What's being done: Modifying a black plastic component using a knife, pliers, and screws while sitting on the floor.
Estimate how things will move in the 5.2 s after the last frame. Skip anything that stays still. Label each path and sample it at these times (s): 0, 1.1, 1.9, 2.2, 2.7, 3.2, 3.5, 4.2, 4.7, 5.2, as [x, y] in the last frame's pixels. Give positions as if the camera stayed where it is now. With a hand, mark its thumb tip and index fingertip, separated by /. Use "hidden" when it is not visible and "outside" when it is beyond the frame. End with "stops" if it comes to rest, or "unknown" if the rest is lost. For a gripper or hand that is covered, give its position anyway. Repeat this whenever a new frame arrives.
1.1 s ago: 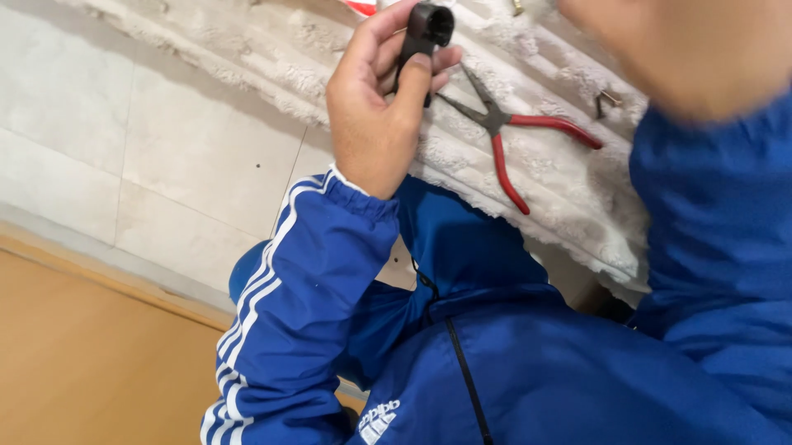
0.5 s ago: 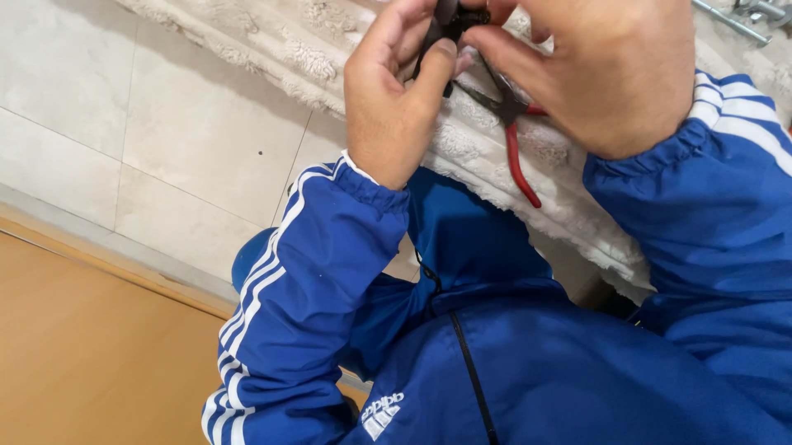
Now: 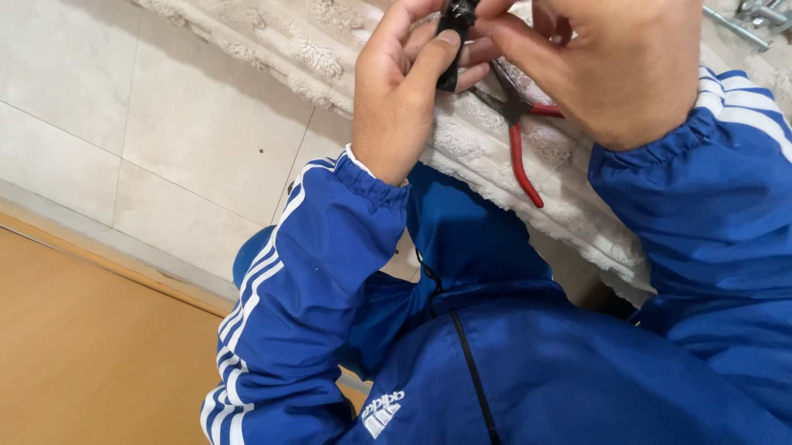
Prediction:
black plastic component: [453, 35] [429, 68] [448, 72] [449, 62] [450, 89] [445, 78] [450, 76] [461, 64] [464, 62] [529, 82]
long dark screw: hidden [481, 43] [484, 21] [492, 19] [493, 50] [489, 56] [497, 68] [492, 29] [484, 6] [488, 10]
short brass screw: [644, 95] [644, 95] [644, 95] [644, 95] [625, 105] [648, 83] [657, 81] hidden hidden hidden
left hand: [447, 38]/outside [418, 58]/[464, 47] [448, 88]/[455, 38] [447, 71]/[456, 41] [448, 85]/[458, 59] [448, 73]/[472, 43] [451, 66]/[477, 60] [450, 89]/[474, 32] [443, 63]/[464, 4] [519, 131]/[528, 34]
right hand: [498, 28]/[513, 12] [500, 52]/[495, 32] [595, 36]/[586, 33] [644, 76]/[639, 72] [602, 128]/[613, 108] [622, 105]/[623, 95] [639, 85]/[621, 74] [583, 152]/[572, 124] [600, 130]/[586, 110] [563, 108]/[568, 55]

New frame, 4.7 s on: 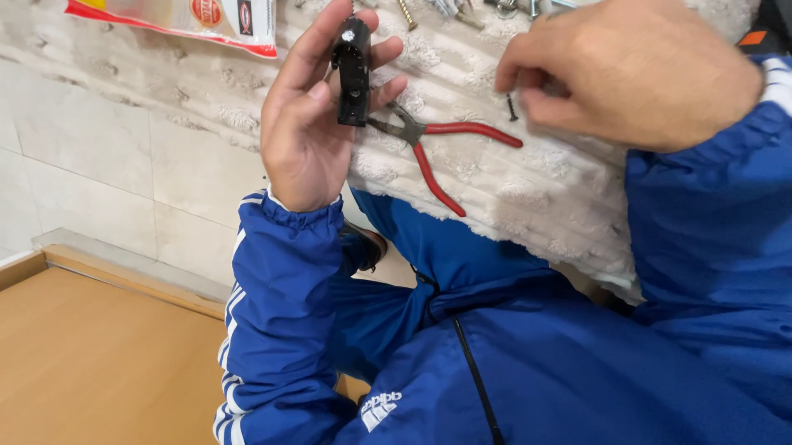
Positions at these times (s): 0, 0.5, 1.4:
black plastic component: [353, 72] [416, 82] [336, 76]
long dark screw: [353, 7] [348, 17] [339, 37]
left hand: [324, 84]/[336, 8] [430, 130]/[407, 27] [335, 74]/outside
right hand: [529, 102]/[512, 81] [457, 103]/[433, 53] [389, 123]/[344, 32]

